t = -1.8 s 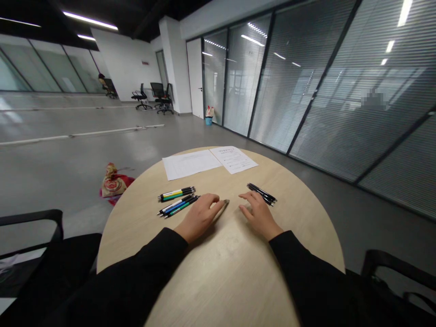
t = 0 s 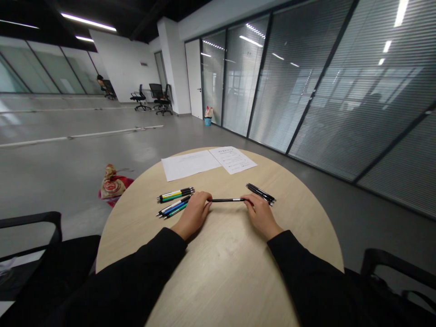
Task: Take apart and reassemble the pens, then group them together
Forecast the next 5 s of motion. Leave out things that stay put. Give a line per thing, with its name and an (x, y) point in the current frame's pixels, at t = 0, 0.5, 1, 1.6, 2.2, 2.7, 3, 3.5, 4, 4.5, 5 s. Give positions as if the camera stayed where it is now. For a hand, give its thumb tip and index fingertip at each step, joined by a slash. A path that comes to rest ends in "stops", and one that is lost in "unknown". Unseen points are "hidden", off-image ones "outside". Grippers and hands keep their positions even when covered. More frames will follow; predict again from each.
right hand: (246, 201)/(239, 199) (246, 200)/(241, 200) (246, 200)/(242, 201) (246, 200)/(244, 204) (247, 199)/(244, 204) (247, 200)/(244, 200) (247, 200)/(244, 200) (247, 199)/(245, 202) (247, 199)/(246, 204) (247, 199)/(248, 207) (246, 199)/(244, 201)

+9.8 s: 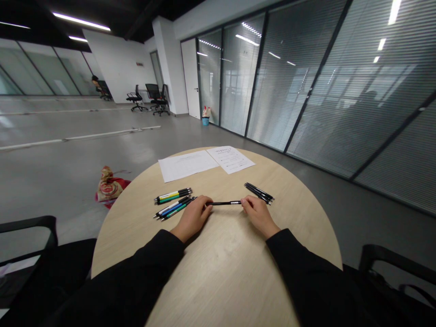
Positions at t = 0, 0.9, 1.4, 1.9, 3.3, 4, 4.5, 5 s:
right hand: (242, 199)/(245, 210) (241, 201)/(244, 211) (242, 200)/(244, 209) (243, 200)/(245, 208) (243, 199)/(242, 205) (244, 199)/(243, 203) (242, 204)/(237, 202) (242, 205)/(237, 205)

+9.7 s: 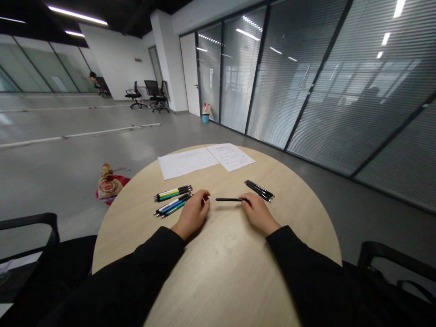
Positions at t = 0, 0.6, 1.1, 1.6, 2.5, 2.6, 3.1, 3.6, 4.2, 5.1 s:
small metal pen tip: (207, 197) (210, 201) (211, 204) stops
left hand: (209, 201)/(210, 197) (209, 207)/(213, 208) (211, 206)/(213, 204) (213, 202)/(214, 205) (208, 198)/(208, 202) (207, 198)/(207, 202) (205, 197)/(205, 201) (211, 196)/(207, 200) (205, 193)/(200, 197) (207, 193)/(202, 197)

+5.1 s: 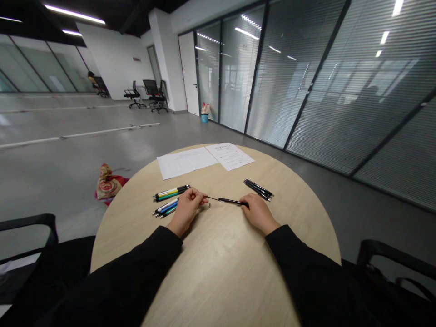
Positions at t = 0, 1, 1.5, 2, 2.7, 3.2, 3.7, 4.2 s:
thin ink refill: (212, 198) (219, 203) (221, 203) (224, 199) (222, 204) stops
left hand: (206, 192)/(201, 197) (213, 197)/(207, 201) (211, 200)/(208, 204) (208, 202)/(206, 205) (212, 212)/(211, 212) stops
right hand: (243, 205)/(239, 204) (234, 208)/(235, 212) (237, 208)/(237, 211) (240, 205)/(241, 209) (237, 207)/(239, 211) (239, 204)/(239, 207) stops

